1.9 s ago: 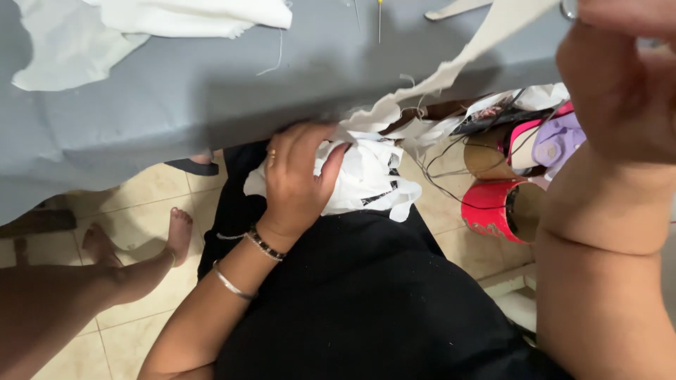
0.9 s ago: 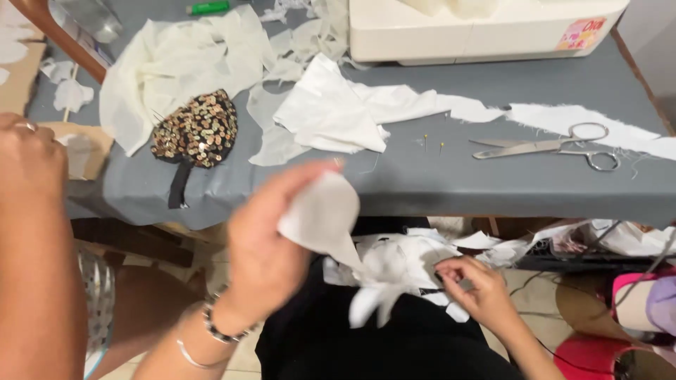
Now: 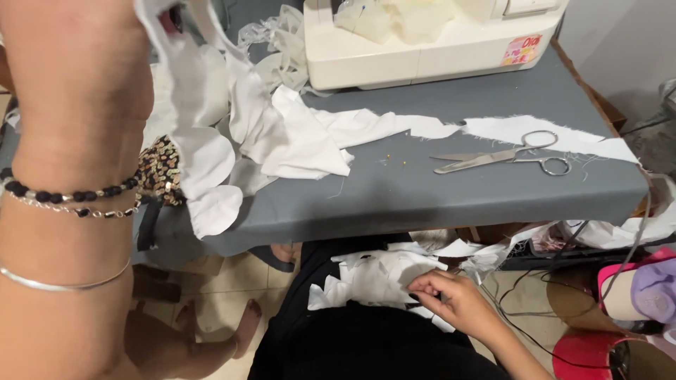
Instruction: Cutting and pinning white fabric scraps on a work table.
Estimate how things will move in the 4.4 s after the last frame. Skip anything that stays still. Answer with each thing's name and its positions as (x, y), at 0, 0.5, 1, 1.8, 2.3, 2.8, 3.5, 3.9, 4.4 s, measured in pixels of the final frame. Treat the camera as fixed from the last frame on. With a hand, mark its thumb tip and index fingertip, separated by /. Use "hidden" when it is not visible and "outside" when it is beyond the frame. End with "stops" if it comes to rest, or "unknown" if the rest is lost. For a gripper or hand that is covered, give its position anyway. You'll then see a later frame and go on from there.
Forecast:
scalloped white fabric strip: (195, 132) (490, 103) (593, 68) (489, 115) (501, 82) hidden hidden hidden hidden
left hand: outside (436, 9)/(439, 9) (529, 11)/(535, 10) (423, 93)/(433, 94) (425, 97)/(433, 101) (402, 176)/(409, 168) (362, 288)/(360, 272) (338, 288)/(351, 271) (318, 280)/(332, 270)
right hand: (416, 295)/(411, 290) (525, 145)/(621, 8) (645, 20)/(666, 4) (551, 135)/(543, 127) (573, 76)/(565, 76) (629, 173)/(623, 189) (415, 285)/(420, 273) (421, 297)/(426, 280) (463, 279)/(456, 275)

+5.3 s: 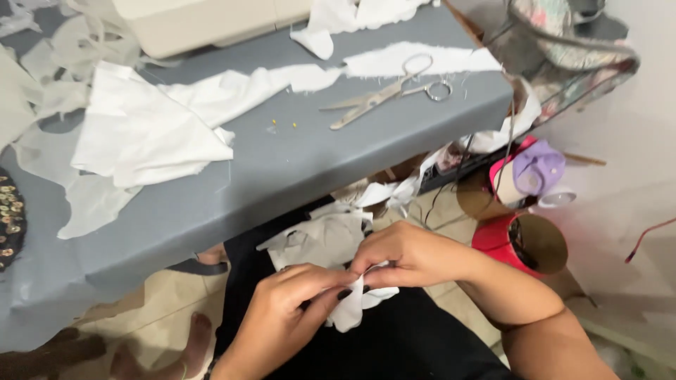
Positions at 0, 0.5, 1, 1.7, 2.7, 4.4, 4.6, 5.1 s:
crumpled white fabric scrap: (357, 298) hidden hidden (396, 15) (381, 8) stops
large white fabric piece: (164, 127) (164, 127) (164, 127) (164, 127) (167, 125) (151, 84) (171, 114) (136, 123)
left hand: (340, 289)/(349, 277) (295, 288)/(300, 257) (296, 282)/(306, 265) (288, 275)/(297, 259) (287, 277)/(298, 263) unknown

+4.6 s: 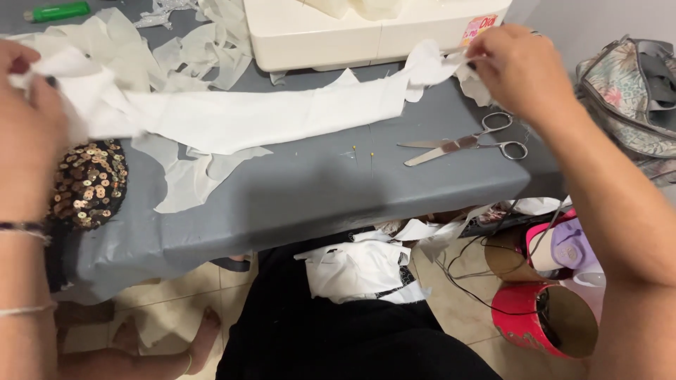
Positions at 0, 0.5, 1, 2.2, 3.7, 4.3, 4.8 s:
large white fabric piece: (248, 116) (219, 119) (193, 118) stops
yellow-headed pin: (354, 152) (354, 152) (357, 154) (329, 78) (332, 85) (304, 64) (323, 85)
yellow-headed pin: (372, 159) (372, 159) (372, 159) (372, 159) (364, 154) (313, 75) (330, 91)
left hand: (46, 74)/(40, 59) (342, 152)/(358, 149) (344, 137)/(347, 143) (315, 76)/(316, 67) (321, 87)/(325, 85) (295, 61)/(299, 57) (311, 85)/(317, 82)
right hand: (475, 62)/(470, 56) (375, 118)/(367, 120) (374, 122)/(378, 122) (338, 81)/(344, 55) (354, 154)/(366, 144) (311, 79)/(308, 65) (323, 93)/(327, 72)

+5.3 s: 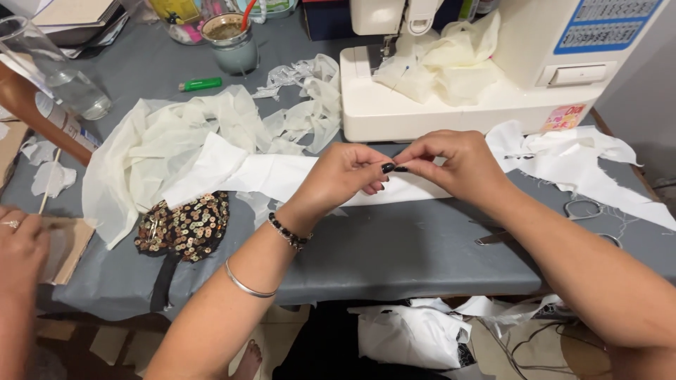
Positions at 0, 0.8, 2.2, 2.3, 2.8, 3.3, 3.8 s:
mate cup with red straw: (231, 44) (231, 44) (231, 44) (231, 44) (220, 9) (328, 108) (477, 360)
left hand: (389, 168)/(391, 165) (256, 67)/(267, 73) (251, 32)/outside (253, 35)/outside (241, 12)/outside (339, 121)/(260, 29) outside/(496, 286)
right hand: (403, 165)/(400, 158) (395, 180)/(394, 175) (385, 191)/(384, 187) (383, 190)/(383, 186) (388, 176)/(389, 175) (410, 148)/(412, 150) (428, 143)/(428, 142)

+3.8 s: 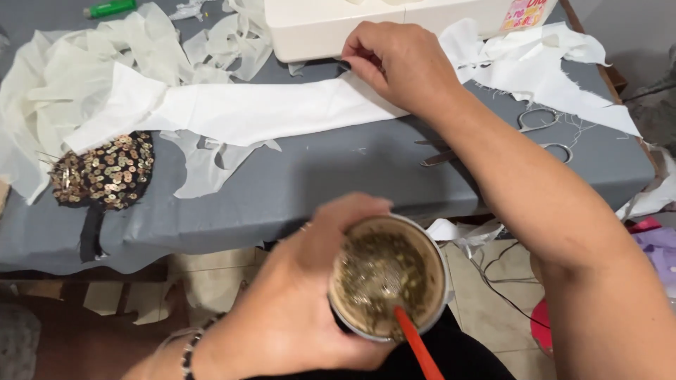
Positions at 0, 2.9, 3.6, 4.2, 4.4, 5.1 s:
thin jagged white fabric scrap: hidden hidden (374, 244) (504, 288) (552, 281) (583, 272)
mate cup with red straw: (388, 278) hidden (408, 148) stops
left hand: (394, 345)/(382, 204) (444, 154)/(386, 168) (339, 259)/(340, 253) (344, 260)/(345, 257) (348, 265)/(351, 261) (463, 298)/(476, 304)
right hand: (355, 61)/(353, 59) (514, 208)/(515, 209) (392, 239)/(388, 235) (502, 271)/(488, 264) (565, 283)/(561, 271) outside

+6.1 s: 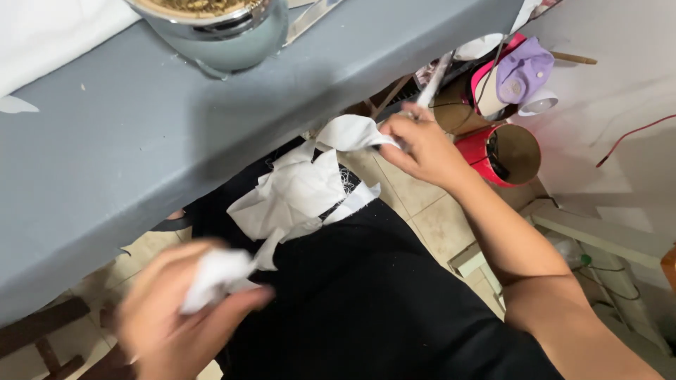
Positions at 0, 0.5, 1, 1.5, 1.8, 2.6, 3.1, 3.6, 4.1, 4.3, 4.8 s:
long frayed white fabric strip: (354, 132) (418, 143) (456, 117) outside outside (389, 232) (360, 119) (375, 76) (393, 46) (364, 102) (332, 152)
thin jagged white fabric scrap: (227, 272) (334, 211) (305, 215) (274, 238) (204, 273) (232, 352) hidden hidden hidden hidden hidden
metal scissors: (312, 18) (312, 18) (312, 18) (312, 18) (312, 18) (312, 18) outside outside outside (521, 31) (474, 48)
left hand: (268, 292)/(240, 256) (341, 226)/(330, 183) (289, 227)/(300, 203) (291, 257)/(272, 249) (225, 277)/(214, 264) (284, 357)/(257, 351) (382, 192)/(351, 159) (360, 88)/(360, 99) (397, 52)/(396, 82) (368, 78)/(360, 112) (353, 129)/(315, 184)
right hand: (378, 146)/(383, 144) (349, 229)/(338, 214) (538, 44)/(506, 37) outside outside (464, 204)/(430, 180) outside outside (551, 41)/(545, 20) (555, 87)/(542, 75) (543, 108)/(525, 81)

